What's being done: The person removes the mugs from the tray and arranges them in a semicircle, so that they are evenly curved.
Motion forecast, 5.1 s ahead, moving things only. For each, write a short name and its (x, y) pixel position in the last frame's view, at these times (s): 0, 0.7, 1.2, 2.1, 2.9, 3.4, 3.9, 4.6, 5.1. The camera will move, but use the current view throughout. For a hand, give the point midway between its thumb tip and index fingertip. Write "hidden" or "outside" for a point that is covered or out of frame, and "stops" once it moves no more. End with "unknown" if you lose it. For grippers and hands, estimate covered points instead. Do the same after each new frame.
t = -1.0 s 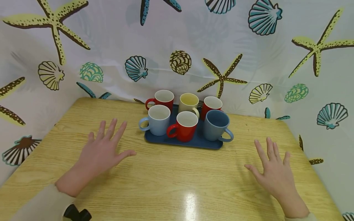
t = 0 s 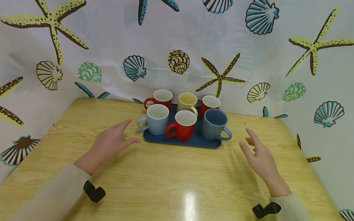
large slate-blue mug: (214, 124) (214, 124) (214, 124) (214, 125) (215, 126) (219, 127) (223, 137) (227, 153) (230, 166)
left hand: (130, 128) (137, 125) (141, 127) stops
right hand: (227, 133) (219, 132) (217, 130) (213, 131) (214, 133) (217, 135) (223, 144) (230, 160) (235, 173)

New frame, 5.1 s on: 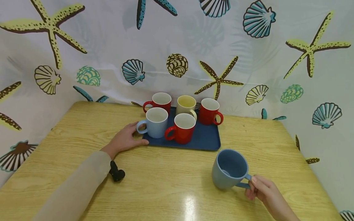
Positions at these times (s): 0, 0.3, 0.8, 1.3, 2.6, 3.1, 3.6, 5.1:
large slate-blue mug: (230, 169) (232, 175) (232, 185) (230, 193) stops
right hand: (235, 176) (237, 183) (238, 192) (236, 200) (239, 188) (239, 169) (231, 151) (214, 121)

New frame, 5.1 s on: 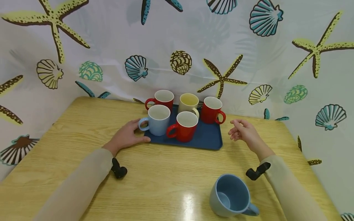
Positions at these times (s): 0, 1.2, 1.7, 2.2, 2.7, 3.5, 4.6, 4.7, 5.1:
red mug with white interior: (211, 110) (211, 110) (211, 110) (212, 110) (212, 114) (216, 118) (219, 133) (219, 136) (219, 144)
right hand: (217, 120) (210, 115) (209, 116) (208, 116) (209, 118) (215, 123) (221, 138) (221, 141) (222, 149)

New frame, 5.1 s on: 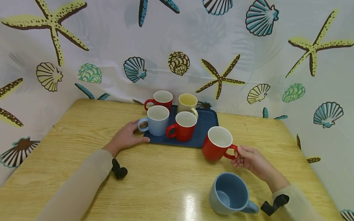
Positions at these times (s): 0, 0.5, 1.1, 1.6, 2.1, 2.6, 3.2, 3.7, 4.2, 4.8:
red mug with white interior: (217, 144) (214, 155) (210, 164) (209, 169) stops
right hand: (221, 148) (219, 157) (218, 164) (217, 166) (216, 164) (220, 161) (216, 148) (210, 139) (203, 128) (195, 118)

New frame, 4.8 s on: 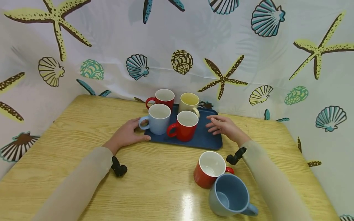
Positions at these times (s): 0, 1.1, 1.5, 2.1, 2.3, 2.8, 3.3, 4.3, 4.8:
pale yellow mug: (189, 103) (189, 104) (190, 105) (195, 110) (198, 112) (204, 119) (210, 124) (206, 134) (199, 139)
right hand: (197, 117) (185, 115) (188, 116) (193, 118) (195, 119) (202, 124) (210, 129) (211, 139) (205, 142)

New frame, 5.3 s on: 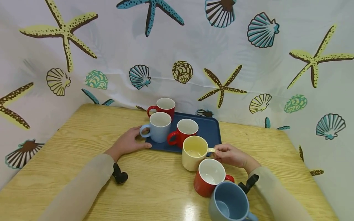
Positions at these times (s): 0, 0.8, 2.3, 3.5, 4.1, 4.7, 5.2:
right hand: (202, 150) (198, 153) (207, 149) (205, 143) (203, 145) stops

